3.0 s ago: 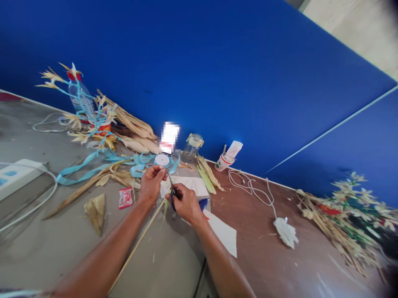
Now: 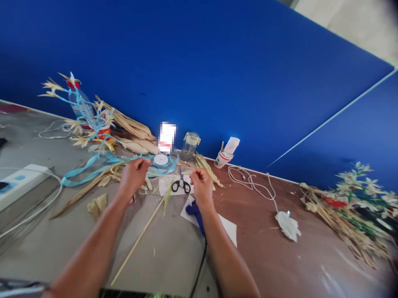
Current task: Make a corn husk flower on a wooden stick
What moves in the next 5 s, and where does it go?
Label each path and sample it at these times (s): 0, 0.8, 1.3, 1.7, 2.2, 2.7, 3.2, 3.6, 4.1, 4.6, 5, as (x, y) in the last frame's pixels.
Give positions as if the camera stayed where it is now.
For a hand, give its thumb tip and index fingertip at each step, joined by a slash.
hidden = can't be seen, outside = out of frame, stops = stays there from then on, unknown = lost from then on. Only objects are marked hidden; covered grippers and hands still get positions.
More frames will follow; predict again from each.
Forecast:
left hand: (150, 163)/(150, 168) (133, 180)/(133, 182) (155, 181)/(154, 185) (156, 182)/(159, 180) (161, 178)/(162, 177) (161, 181)/(163, 180) (147, 164)/(150, 161) (148, 168)/(152, 166) (154, 176)/(156, 176) (146, 161)/(148, 161) (147, 161)/(149, 161)

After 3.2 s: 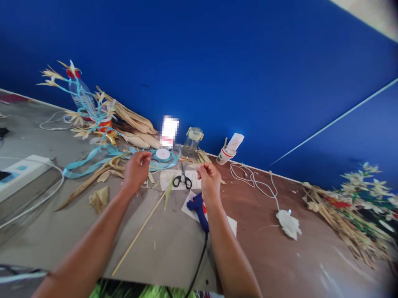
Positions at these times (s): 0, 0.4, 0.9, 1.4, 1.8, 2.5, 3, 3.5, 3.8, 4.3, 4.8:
left hand: (149, 158)/(151, 155) (149, 162)/(153, 160) (155, 170)/(157, 171) (147, 155)/(149, 154) (148, 155)/(150, 155) (148, 175)/(155, 177) (172, 180)/(177, 177) (174, 178)/(178, 175) (172, 178)/(172, 181) (159, 169)/(163, 165) (138, 158)/(131, 146)

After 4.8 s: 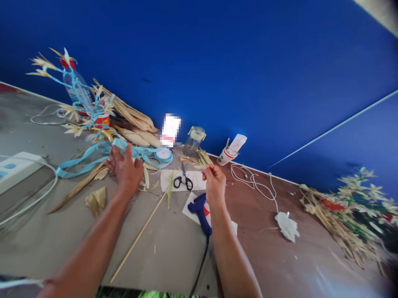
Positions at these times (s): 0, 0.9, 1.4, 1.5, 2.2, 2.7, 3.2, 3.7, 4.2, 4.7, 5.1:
small pale corn husk petal: (199, 167) (199, 168) (200, 168) (201, 167) (181, 180) (180, 179) (181, 178) (140, 151) (139, 151) (144, 152) (145, 153)
narrow green husk strip: (170, 190) (170, 190) (164, 197) (160, 195) (157, 198) (157, 198) (157, 198) (157, 198) (157, 198) (157, 198) (165, 195)
left hand: (138, 158)/(130, 145) (165, 176)/(171, 177) (159, 185)/(164, 189) (157, 182)/(161, 187) (180, 183)/(175, 189) (182, 182)/(177, 188) (181, 182)/(178, 186) (144, 155)/(142, 155) (143, 154)/(140, 155) (147, 156)/(145, 156) (148, 157)/(146, 157)
right hand: (205, 166)/(204, 170) (206, 166)/(205, 169) (206, 166)/(205, 168) (208, 166)/(206, 168) (184, 177)/(183, 179) (181, 178)/(182, 183) (181, 177)/(184, 182) (177, 178)/(176, 177) (172, 195)/(171, 192) (161, 191)/(161, 182) (171, 182)/(171, 180)

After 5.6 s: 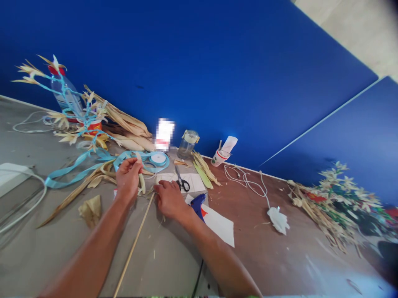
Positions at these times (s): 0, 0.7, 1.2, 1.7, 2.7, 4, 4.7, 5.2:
small pale corn husk petal: (138, 156) (121, 153) (126, 154) (147, 160) (161, 169) (132, 156) (164, 173) (169, 174)
pale dried husk scrap: (142, 183) (146, 171) (152, 171) (158, 175) hidden (145, 180) (147, 169) (147, 169)
left hand: (143, 160)/(139, 160) (126, 156)/(122, 158) (130, 156)/(127, 158) (148, 163)/(146, 163) (160, 170)/(160, 169) (134, 157)/(132, 159) (165, 171)/(162, 171) (171, 175)/(168, 175)
right hand: (157, 196)/(153, 188) (152, 181)/(153, 175) (160, 172)/(158, 163) (169, 185)/(164, 183) (151, 193)/(144, 188) (156, 193)/(154, 194) (172, 177)/(174, 174) (172, 180)/(176, 178)

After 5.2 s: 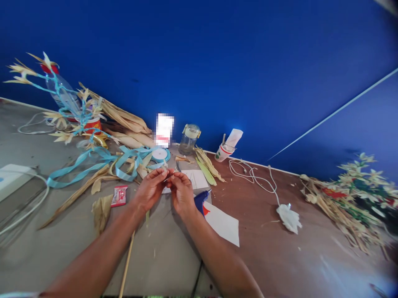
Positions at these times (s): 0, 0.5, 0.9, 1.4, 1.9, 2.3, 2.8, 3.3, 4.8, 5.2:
small pale corn husk petal: (167, 171) (170, 173) (175, 175) (174, 182) (170, 171) (175, 175) stops
left hand: (168, 173)/(165, 173) (172, 178)/(169, 178) (173, 178)/(172, 180) (174, 186)/(174, 187) (169, 177)/(167, 173) (174, 180)/(172, 178) (175, 180)/(172, 178) (173, 178)/(171, 177) (175, 182)/(175, 183) (174, 182)/(174, 181)
right hand: (170, 177)/(175, 175) (171, 178)/(172, 174) (180, 175)/(174, 170) (177, 183)/(174, 184) (190, 170)/(192, 171) (186, 170)/(188, 170) (190, 168)/(191, 169) (191, 168)/(192, 170) (178, 172)/(181, 173) (178, 171)/(181, 173)

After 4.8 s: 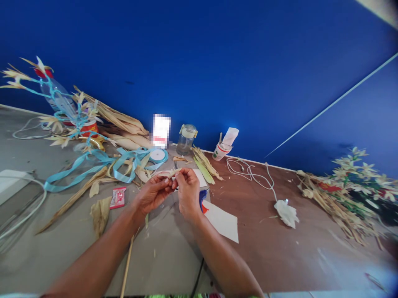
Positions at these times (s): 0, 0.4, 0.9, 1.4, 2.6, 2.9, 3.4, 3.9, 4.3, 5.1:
black-handled scissors: (176, 168) (176, 168) (176, 168) (176, 168) (185, 176) (186, 177) (187, 184) (188, 187) stops
small pale corn husk petal: (173, 176) (173, 176) (172, 176) (171, 170) (162, 167) (164, 168) (165, 173) (165, 174) stops
left hand: (172, 182)/(173, 182) (172, 182)/(171, 181) (171, 180)/(168, 180) (167, 178)/(163, 176) (159, 174)/(155, 172) (159, 175)/(156, 173) (160, 179)/(158, 176) (161, 181)/(158, 178) stops
right hand: (176, 172)/(178, 173) (176, 171)/(178, 172) (176, 171)/(179, 171) (191, 164)/(190, 168) (186, 179)/(181, 175) (185, 186)/(181, 176) (188, 194)/(183, 187) (190, 195)/(183, 190) (190, 197)/(182, 191) (191, 199)/(182, 193)

